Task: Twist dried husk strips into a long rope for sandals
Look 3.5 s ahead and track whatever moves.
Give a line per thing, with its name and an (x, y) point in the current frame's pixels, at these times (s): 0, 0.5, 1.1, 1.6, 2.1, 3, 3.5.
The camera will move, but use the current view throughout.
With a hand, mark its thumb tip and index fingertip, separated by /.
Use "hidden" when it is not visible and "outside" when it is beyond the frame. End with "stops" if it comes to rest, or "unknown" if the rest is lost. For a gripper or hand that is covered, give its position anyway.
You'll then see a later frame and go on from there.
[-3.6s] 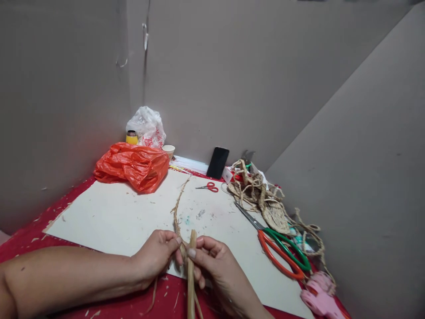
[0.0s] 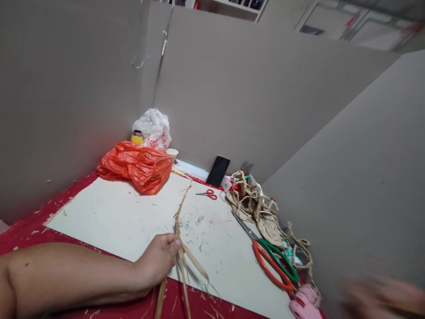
twisted husk rope: (177, 223) (176, 225) (182, 228) (185, 227) (186, 226) (190, 229) (190, 229)
wide dried husk strip: (161, 300) (142, 259) (126, 225) stops
thin dried husk strip: hidden hidden (187, 203) (192, 257) (192, 255) (198, 257) (194, 256)
left hand: (187, 236)/(182, 251) (185, 239)/(181, 253) (189, 243)/(185, 257) (193, 243)/(185, 260) (193, 240)/(184, 259) (194, 249)/(193, 266) (195, 249)/(192, 269)

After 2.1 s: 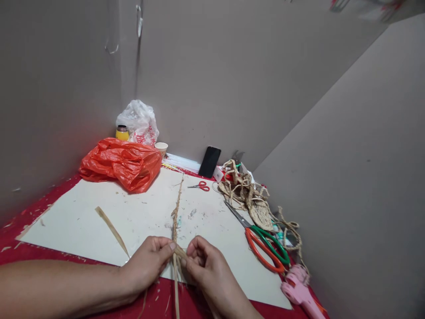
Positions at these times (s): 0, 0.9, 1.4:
left hand: (182, 240)/(174, 260) (184, 248)/(184, 265) (185, 248)/(183, 269)
right hand: (182, 259)/(187, 257) (186, 255)/(192, 270) (185, 251)/(184, 271)

